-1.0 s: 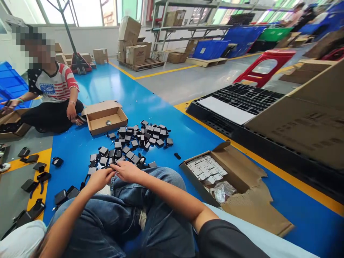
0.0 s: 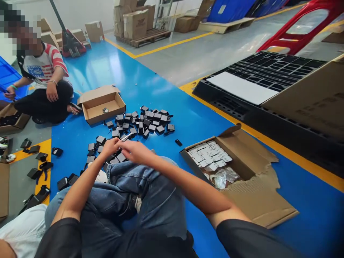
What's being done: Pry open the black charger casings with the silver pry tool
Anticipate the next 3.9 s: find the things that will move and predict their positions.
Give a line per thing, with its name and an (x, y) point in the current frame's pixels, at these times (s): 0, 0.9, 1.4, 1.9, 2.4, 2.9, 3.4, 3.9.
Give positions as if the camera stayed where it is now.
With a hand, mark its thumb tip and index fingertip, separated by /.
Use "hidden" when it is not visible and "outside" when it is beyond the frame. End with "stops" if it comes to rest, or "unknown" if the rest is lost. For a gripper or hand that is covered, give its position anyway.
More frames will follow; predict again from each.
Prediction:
silver pry tool: (127, 137) (145, 132) (138, 134) (110, 159) (106, 171) (114, 159) stops
black charger casing: hidden (141, 147) (125, 137) (83, 170) (84, 184) (82, 183) (54, 177) (64, 155)
left hand: (123, 141)/(121, 146) (141, 156)/(146, 149) (130, 145)/(126, 136) (105, 176)/(91, 158) (105, 192)/(95, 174) (100, 189)/(92, 176) (74, 180)/(66, 172) (71, 159)/(67, 154)
right hand: (122, 154)/(116, 149) (141, 130)/(141, 134) (133, 134)/(131, 136) (104, 174)/(103, 164) (104, 186)/(102, 176) (112, 161)/(106, 158) (115, 162)/(107, 159) (117, 162)/(104, 156)

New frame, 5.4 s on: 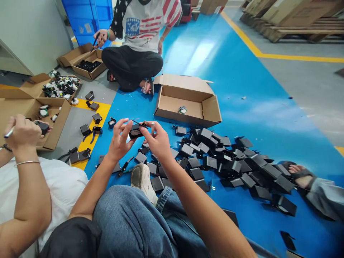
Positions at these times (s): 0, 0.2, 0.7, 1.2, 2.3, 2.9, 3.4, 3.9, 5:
silver pry tool: (146, 125) (146, 125) (195, 166) (240, 202) (235, 203) (256, 214) outside (206, 241) (225, 237)
black charger casing: (135, 132) (138, 132) (119, 131) (104, 117) (104, 117) (104, 117) (104, 117) (104, 117) hidden
black charger casing: hidden hidden hidden hidden hidden (210, 168) (217, 247) (194, 222) hidden
left hand: (135, 135)/(131, 122) (138, 137)/(133, 122) (121, 134)/(119, 129) (123, 121)/(117, 115) unknown
right hand: (140, 126)/(141, 127) (140, 124)/(144, 128) (185, 164)/(185, 164) (233, 201)/(225, 197) (233, 205)/(222, 195) (255, 222)/(236, 198) outside/(221, 232) (198, 238)/(195, 209) (227, 253)/(206, 213)

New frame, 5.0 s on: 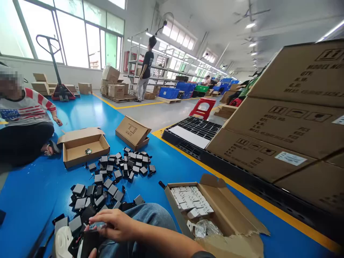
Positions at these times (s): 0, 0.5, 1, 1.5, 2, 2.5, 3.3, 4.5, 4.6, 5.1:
silver pry tool: (98, 226) (112, 211) (113, 205) (119, 215) (120, 213) (118, 211) (118, 214) (116, 218) (116, 216) (121, 206)
black charger casing: hidden hidden (76, 241) (84, 234) (88, 239) (88, 238) (93, 239) (88, 241) (88, 240) (95, 237)
right hand: (97, 234)/(88, 221) (105, 203)/(102, 217) (103, 205)/(105, 207) (107, 216)/(106, 221) (107, 216)/(107, 221) (105, 216)/(106, 219) (104, 212)/(110, 222) (101, 212)/(110, 223) (101, 212)/(110, 223) (107, 203)/(112, 217)

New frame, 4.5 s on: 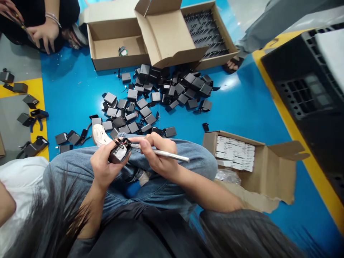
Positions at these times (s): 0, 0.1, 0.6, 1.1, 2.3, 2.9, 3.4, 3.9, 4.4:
silver pry tool: (160, 152) (161, 150) (175, 143) (183, 171) (179, 168) (176, 164) (175, 165) (179, 165) (176, 169)
black charger casing: (120, 151) (120, 151) (127, 150) (131, 157) stops
left hand: (128, 152)/(120, 141) (129, 152)/(120, 141) (131, 153)/(129, 140) (139, 168)/(130, 149) (138, 165)/(133, 147) (139, 167)/(135, 147) (136, 164)/(134, 148) (136, 168)/(134, 150) (136, 165)/(134, 149)
right hand: (140, 139)/(150, 152) (140, 138)/(149, 151) (152, 132)/(154, 147) (152, 164)/(155, 169) (145, 160)/(150, 166) (142, 156)/(153, 164) (140, 160)/(149, 165) (143, 162)/(151, 166) (140, 159)/(150, 166)

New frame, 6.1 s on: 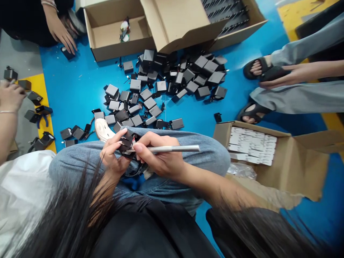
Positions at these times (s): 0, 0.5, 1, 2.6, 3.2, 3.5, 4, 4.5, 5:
silver pry tool: (166, 149) (165, 140) (166, 140) (157, 154) (163, 134) (156, 125) (158, 111) (148, 123) (146, 123)
black charger casing: (127, 143) (129, 142) (129, 142) (129, 138) (130, 138) (128, 137) (115, 135) (49, 96) (44, 97)
left hand: (133, 147)/(119, 146) (133, 146)/(123, 147) (134, 145)/(122, 145) (132, 143)/(124, 140) (137, 144)/(124, 137) (134, 138)/(123, 132) (123, 134)/(112, 130) (59, 100)/(50, 94) (92, 87)/(83, 85)
right hand: (132, 144)/(139, 154) (140, 132)/(141, 151) (142, 133)/(140, 150) (130, 144)/(138, 157) (141, 124)/(144, 143) (141, 113)/(138, 131) (145, 101)/(140, 110) (134, 117)/(134, 121) (135, 117)/(133, 119)

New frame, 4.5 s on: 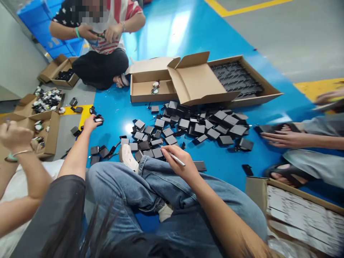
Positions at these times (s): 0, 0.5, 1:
left hand: (102, 123)/(98, 118) (127, 118)/(120, 115) (145, 124)/(142, 123)

